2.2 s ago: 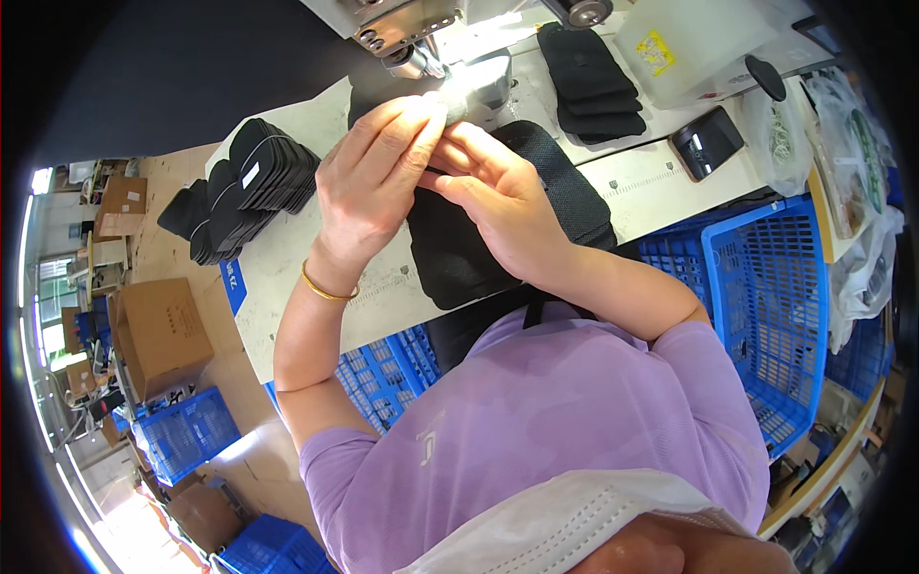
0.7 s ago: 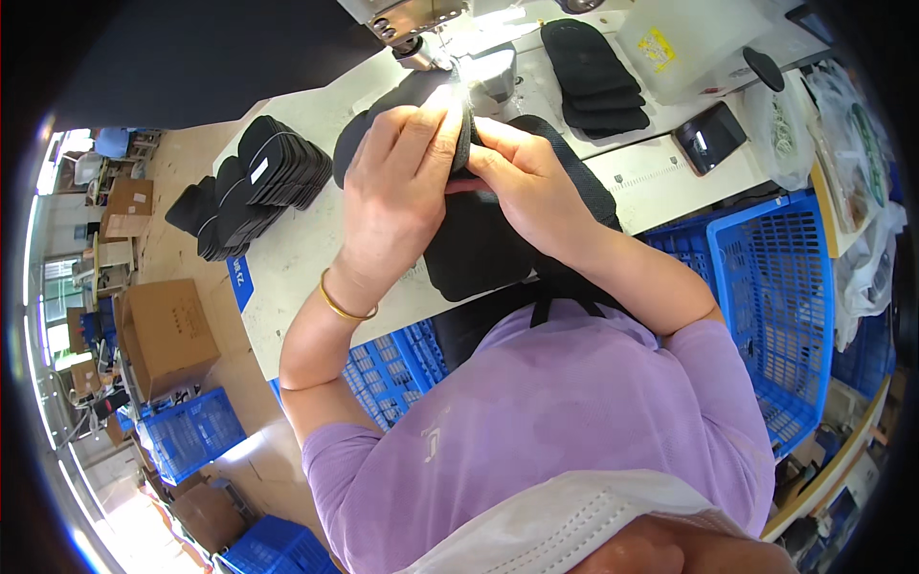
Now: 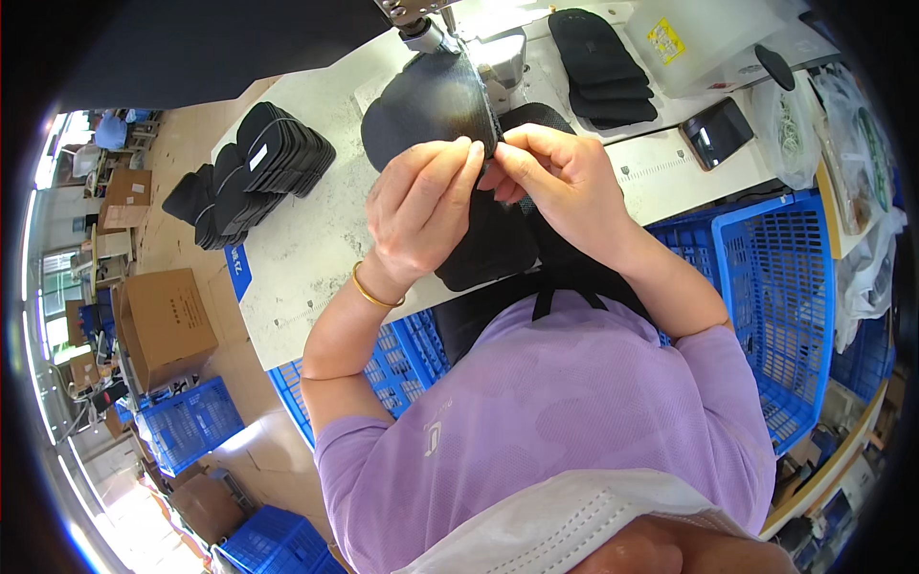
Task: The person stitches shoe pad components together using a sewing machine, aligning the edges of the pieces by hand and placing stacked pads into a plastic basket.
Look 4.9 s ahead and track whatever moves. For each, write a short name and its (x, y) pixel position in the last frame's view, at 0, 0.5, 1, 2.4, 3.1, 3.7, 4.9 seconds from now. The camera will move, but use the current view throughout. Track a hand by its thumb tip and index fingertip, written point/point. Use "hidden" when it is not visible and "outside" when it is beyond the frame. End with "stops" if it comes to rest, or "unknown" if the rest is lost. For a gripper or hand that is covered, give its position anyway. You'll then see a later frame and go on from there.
black two-layer shoe pad: (428, 115) (425, 113) (374, 94) (430, 129) (428, 93) (424, 101) hidden
smooth black pad piece: (485, 232) (485, 232) (485, 232) (485, 232) (485, 232) (485, 232) (443, 203)
left hand: (456, 169)/(472, 148) (465, 157)/(480, 134) (446, 119)/(452, 90) (417, 192)/(447, 135) (473, 150)/(470, 93) (322, 100)/(324, 73) (453, 179)/(415, 148)
right hand: (499, 153)/(493, 168) (502, 141)/(503, 166) (482, 89)/(469, 115) (481, 146)/(457, 134) (484, 115)/(453, 117) (478, 110)/(440, 103) (602, 113)/(614, 89)

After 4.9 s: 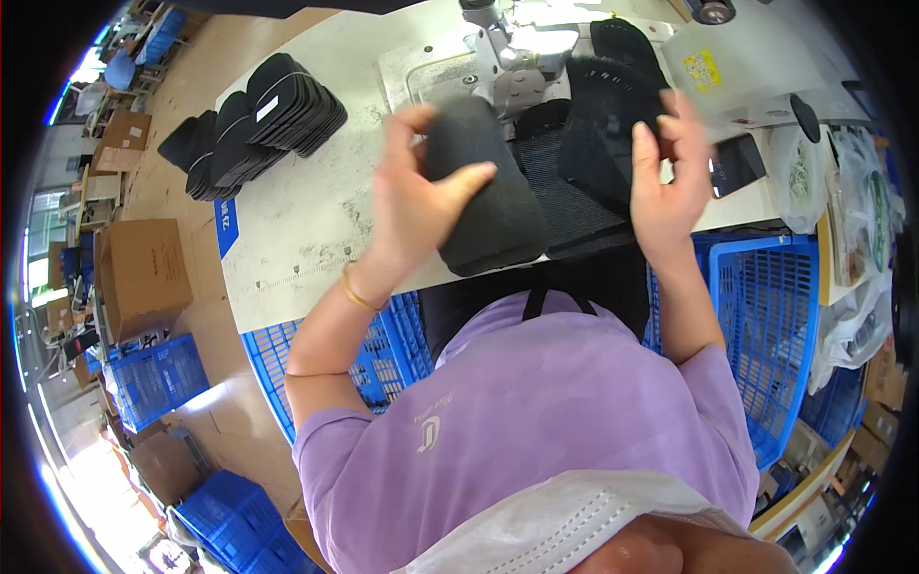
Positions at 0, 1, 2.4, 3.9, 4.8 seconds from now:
smooth black pad piece: (481, 179) (445, 136) (504, 40) (494, 34) (495, 83)
black mesh pad piece: (610, 136) (463, 135) hidden hidden hidden
left hand: (482, 159)/(449, 120) (425, 119)/(397, 87) (477, 106)/(497, 76) (451, 46)/(479, 17) (484, 140)/(516, 111)
right hand: (641, 126)/(660, 108) (543, 165)/(537, 159) (508, 138)/(493, 90) (501, 119)/(492, 62) (542, 130)/(526, 145)

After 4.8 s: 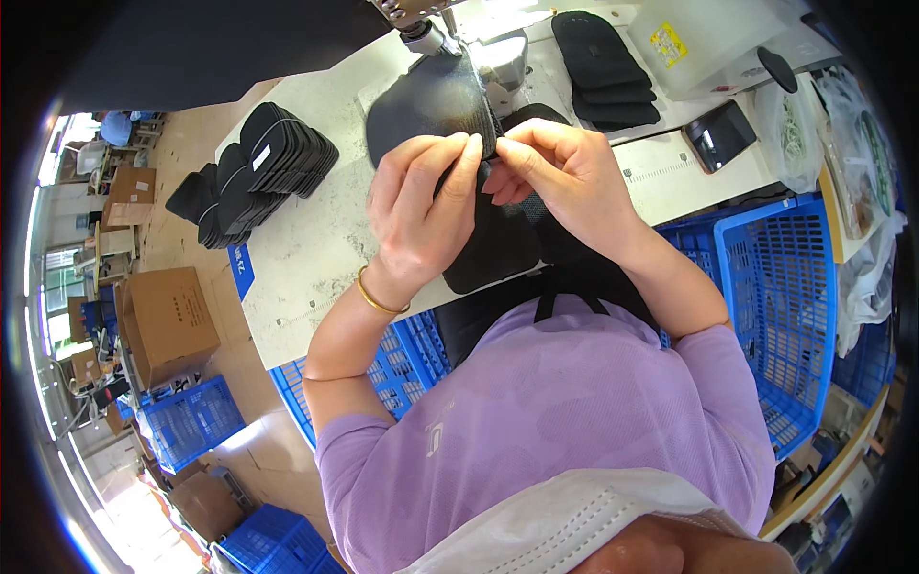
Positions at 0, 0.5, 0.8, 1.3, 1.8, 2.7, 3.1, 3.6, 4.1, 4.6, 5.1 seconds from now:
smooth black pad piece: (428, 115) (425, 119) (426, 115) (370, 95) (354, 84) (416, 77) (426, 82) (437, 117) (426, 112) (411, 92) (426, 97)
left hand: (452, 163)/(471, 130) (468, 179)/(482, 145) (470, 166)/(480, 139) (444, 118)/(451, 96) (432, 94)/(442, 65) (413, 113)/(409, 63) (431, 112)/(427, 53) (400, 128)/(422, 90) (449, 169)/(466, 122) (456, 133)/(461, 108) (456, 123)/(454, 84)
right hand: (503, 142)/(493, 159) (497, 147)/(496, 166) (506, 141)/(502, 161) (488, 89)/(476, 116) (508, 113)/(495, 135) (492, 157)/(483, 179) (483, 163)/(474, 179) (489, 128)/(484, 145) (476, 156)/(467, 162) (478, 114)/(476, 142) (479, 99)/(453, 112)

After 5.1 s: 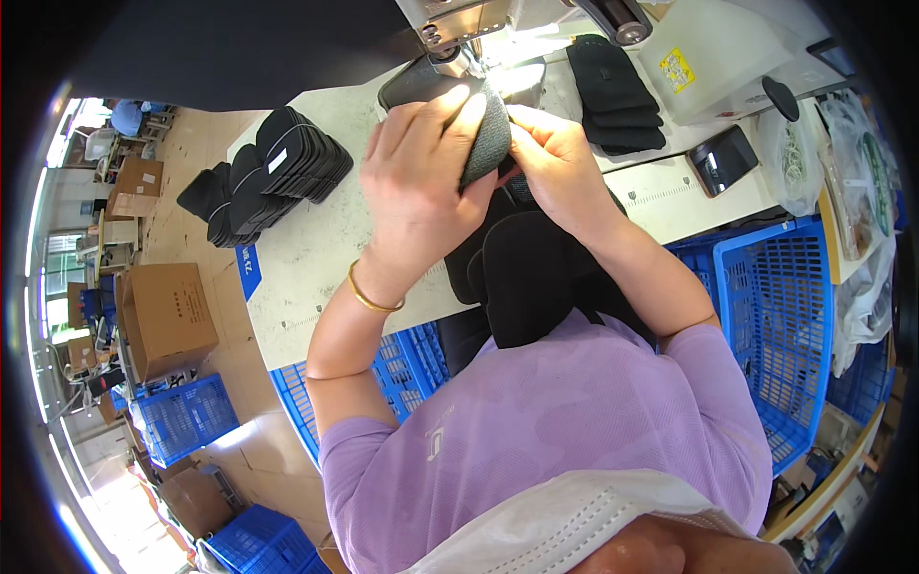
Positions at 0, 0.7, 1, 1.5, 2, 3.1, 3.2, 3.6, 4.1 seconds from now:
smooth black pad piece: (474, 241) (474, 241) (474, 241) (466, 226) (479, 248) (414, 240) (416, 232) (480, 211) (452, 190)
black mesh pad piece: (562, 187) (562, 187) (562, 187) (562, 187) (562, 187) (571, 171) (561, 178) (517, 181) (465, 183)
small stack of black pads: (527, 278) (526, 278) (531, 249) (521, 308) hidden hidden hidden hidden hidden
left hand: (475, 142)/(477, 105) (393, 54)/(407, 50) (342, 48)/(359, 45) (476, 210)/(476, 203) (481, 204)/(476, 192) (390, 199)/(390, 176) (395, 199)/(394, 177) (481, 193)/(475, 168) (434, 181)/(415, 157)
right hand: (498, 120)/(472, 131) (550, 244)/(540, 212) (549, 188)/(534, 156) (543, 292)/(542, 257) (594, 273)/(587, 275) (614, 146)/(619, 131) (582, 164)/(591, 154) (532, 178)/(539, 120) (526, 204)/(537, 187)

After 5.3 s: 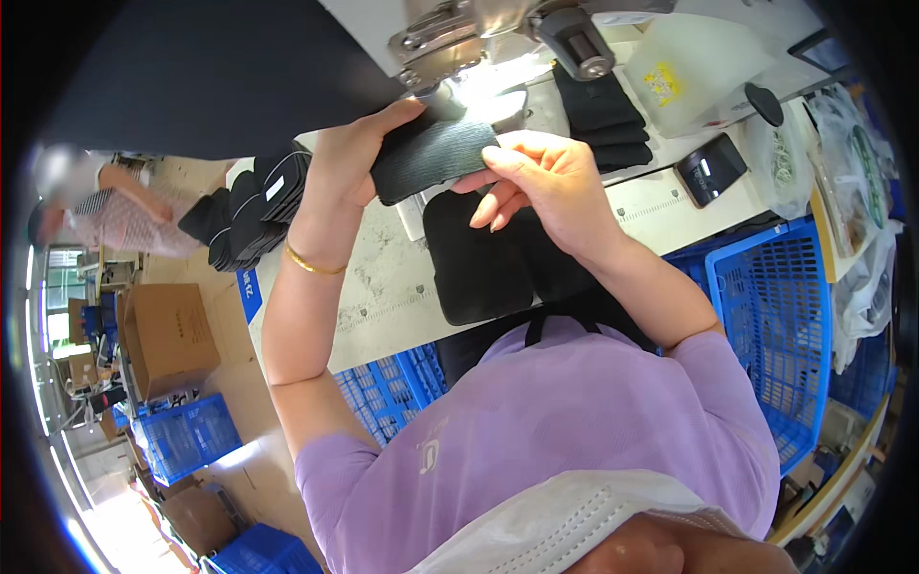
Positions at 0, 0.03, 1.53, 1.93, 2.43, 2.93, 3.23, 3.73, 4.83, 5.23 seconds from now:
smooth black pad piece: (431, 151) (432, 151) (417, 120) (410, 108) (413, 115) (431, 128) (422, 166) (433, 168) (371, 129) (374, 135)
left hand: (418, 102)/(412, 94) (416, 102)/(412, 94) (441, 180)/(456, 141) (441, 159)/(453, 126) (444, 150)/(456, 123) (408, 139)/(427, 112) (466, 185)/(481, 151) (462, 224)/(482, 196) (443, 142)/(454, 122) (444, 140)/(451, 120)
right hand: (490, 150)/(477, 168) (489, 151)/(475, 169) (467, 200)/(442, 155) (450, 189)/(439, 128) (457, 193)/(443, 135) (467, 189)/(455, 143) (490, 191)/(460, 183) (502, 203)/(491, 220) (491, 149)/(473, 164) (491, 160)/(474, 173)

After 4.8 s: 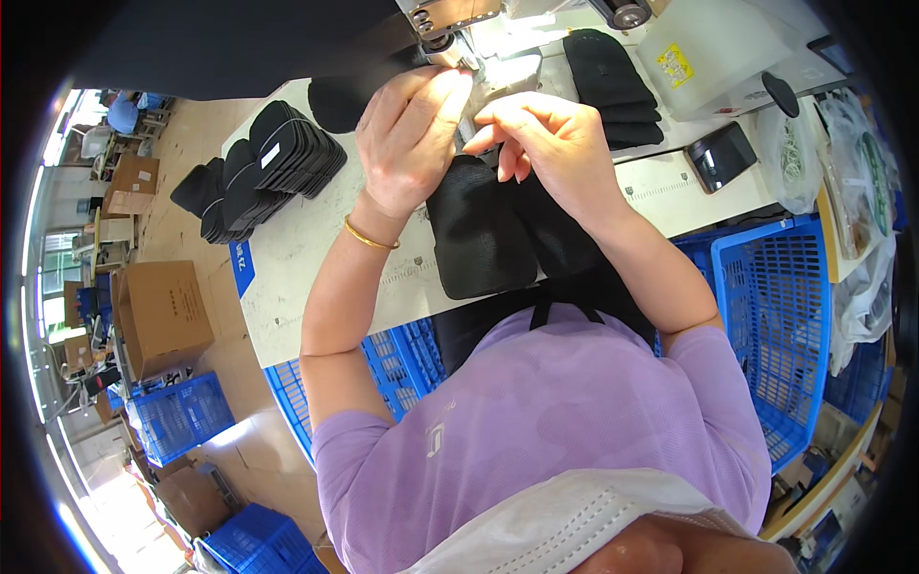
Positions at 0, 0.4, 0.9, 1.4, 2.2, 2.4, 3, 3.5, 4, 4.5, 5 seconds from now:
smooth black pad piece: (373, 89) (376, 95) (397, 111) (444, 135) (445, 105) (441, 98) (444, 118) hidden hidden hidden hidden
smooth black pad piece: (481, 227) (481, 227) (481, 227) (481, 227) (481, 227) (481, 227) (481, 227) (481, 227) (469, 221) (439, 215) (426, 187)
black mesh pad piece: (585, 185) (585, 185) (585, 185) (585, 185) (585, 185) (585, 185) (585, 185) (557, 186) (586, 161) (533, 145) (445, 178)
left hand: (449, 106)/(462, 84) (451, 104)/(459, 81) (477, 124)/(469, 91) (397, 155)/(415, 114) (487, 153)/(494, 104) (480, 146)/(488, 103) (380, 104)/(406, 84) (386, 49)/(360, 32) (487, 225)/(434, 168) (452, 173)/(443, 144) (398, 175)/(376, 146)
right hand: (500, 113)/(480, 128) (499, 124)/(481, 137) (498, 135)/(482, 149) (497, 154)/(479, 148) (503, 129)/(472, 115) (499, 126)/(471, 112) (526, 132)/(507, 112) (557, 193)/(587, 149) (614, 160)/(622, 147) (563, 138)/(559, 114) (520, 214)/(521, 199)

